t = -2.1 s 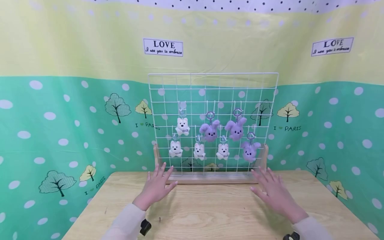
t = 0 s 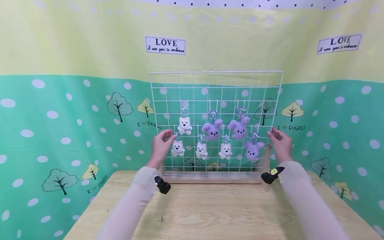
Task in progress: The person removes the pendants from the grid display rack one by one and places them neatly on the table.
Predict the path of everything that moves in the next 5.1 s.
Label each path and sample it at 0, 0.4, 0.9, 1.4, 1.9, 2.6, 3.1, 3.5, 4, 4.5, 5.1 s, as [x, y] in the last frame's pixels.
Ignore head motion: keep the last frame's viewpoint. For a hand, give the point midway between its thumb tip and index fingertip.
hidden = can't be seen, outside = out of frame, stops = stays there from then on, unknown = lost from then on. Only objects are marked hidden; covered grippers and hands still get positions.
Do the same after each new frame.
white plush dog pendant: [178, 148] [178, 148] [179, 148] [178, 148] [177, 148] [179, 151] [179, 159] [180, 166] [181, 181] [186, 196] [179, 208]
left hand: [171, 133] [173, 135] [175, 136] [175, 137] [174, 137] [174, 139] [175, 147] [175, 157] [177, 171] [182, 186] [177, 197]

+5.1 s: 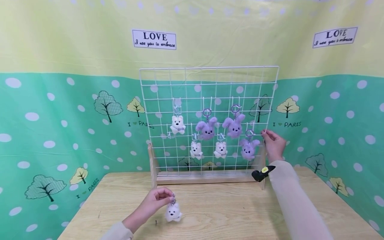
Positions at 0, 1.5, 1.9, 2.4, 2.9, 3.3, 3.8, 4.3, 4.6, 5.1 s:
white plush dog pendant: [173, 212] [171, 205] stops
left hand: [170, 200] [169, 191] [169, 189] [170, 190] [170, 189] [169, 182] [167, 162] [160, 135] [162, 119] [171, 112]

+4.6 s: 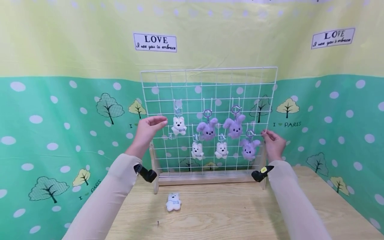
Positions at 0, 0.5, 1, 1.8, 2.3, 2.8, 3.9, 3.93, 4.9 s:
white plush dog pendant: [179, 125] [179, 125] [180, 126] [184, 124] [182, 123] [180, 126] [187, 142] [187, 143] [198, 176]
left hand: [164, 121] [172, 113] [176, 111] [179, 110] [178, 110] [176, 111] [183, 128] [184, 129] [195, 165]

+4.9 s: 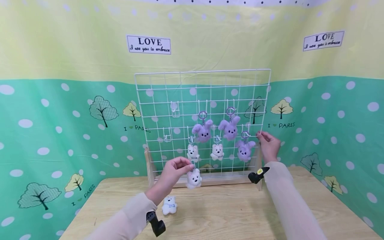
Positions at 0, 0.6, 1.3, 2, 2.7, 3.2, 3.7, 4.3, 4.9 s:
white plush dog pendant: [194, 178] [196, 198] [191, 213] [188, 212] [189, 207] stops
left hand: [190, 167] [192, 188] [188, 203] [186, 199] [188, 191] [188, 188] [187, 187] [186, 188] [186, 176]

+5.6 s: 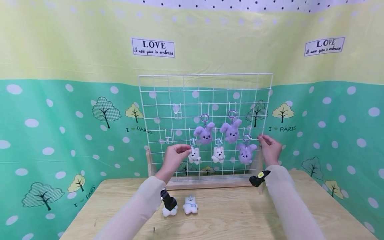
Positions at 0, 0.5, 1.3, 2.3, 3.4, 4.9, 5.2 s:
white plush dog pendant: [194, 155] [194, 155] [195, 155] [197, 154] [196, 154] [198, 161] [204, 168]
left hand: [189, 149] [191, 145] [191, 142] [192, 142] [192, 142] [195, 149] [199, 156]

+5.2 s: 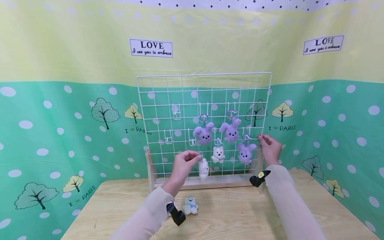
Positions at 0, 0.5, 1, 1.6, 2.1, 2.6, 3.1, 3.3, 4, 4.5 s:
white plush dog pendant: [203, 169] [210, 183] [212, 197] [215, 213] [212, 211] [211, 207] [210, 205] stops
left hand: [199, 157] [205, 171] [210, 186] [214, 203] [211, 200] [208, 193] [207, 191] [207, 190] [204, 188] [204, 166]

